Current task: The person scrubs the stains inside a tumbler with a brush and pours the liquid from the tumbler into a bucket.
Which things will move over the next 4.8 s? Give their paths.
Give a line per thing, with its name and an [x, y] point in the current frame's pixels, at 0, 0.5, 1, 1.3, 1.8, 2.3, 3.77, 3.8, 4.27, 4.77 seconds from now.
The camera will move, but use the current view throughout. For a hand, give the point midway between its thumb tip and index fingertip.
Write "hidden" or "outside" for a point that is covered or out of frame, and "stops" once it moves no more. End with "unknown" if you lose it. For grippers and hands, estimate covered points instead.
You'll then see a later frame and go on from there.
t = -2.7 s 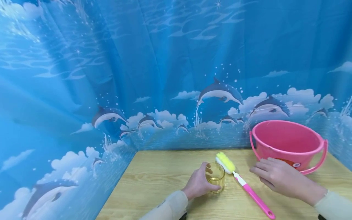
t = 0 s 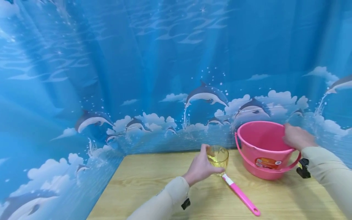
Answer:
clear yellow tumbler: [218, 159] [231, 144] [241, 134] [244, 133] [247, 131] [252, 130] [256, 131] [256, 131] [247, 130] [225, 137]
left hand: [219, 159] [233, 142] [241, 132] [244, 130] [247, 130] [251, 131] [256, 132] [255, 132] [247, 131] [227, 131]

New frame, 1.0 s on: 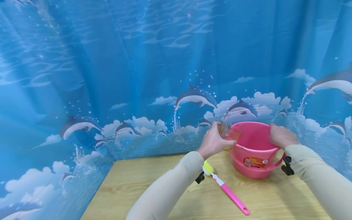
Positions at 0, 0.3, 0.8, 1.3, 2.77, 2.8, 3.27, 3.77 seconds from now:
clear yellow tumbler: [229, 135] [232, 133] [235, 131] [240, 131] [243, 131] [243, 131] [235, 131] [214, 138]
left hand: [229, 133] [232, 131] [235, 131] [239, 131] [243, 133] [243, 133] [235, 131] [216, 133]

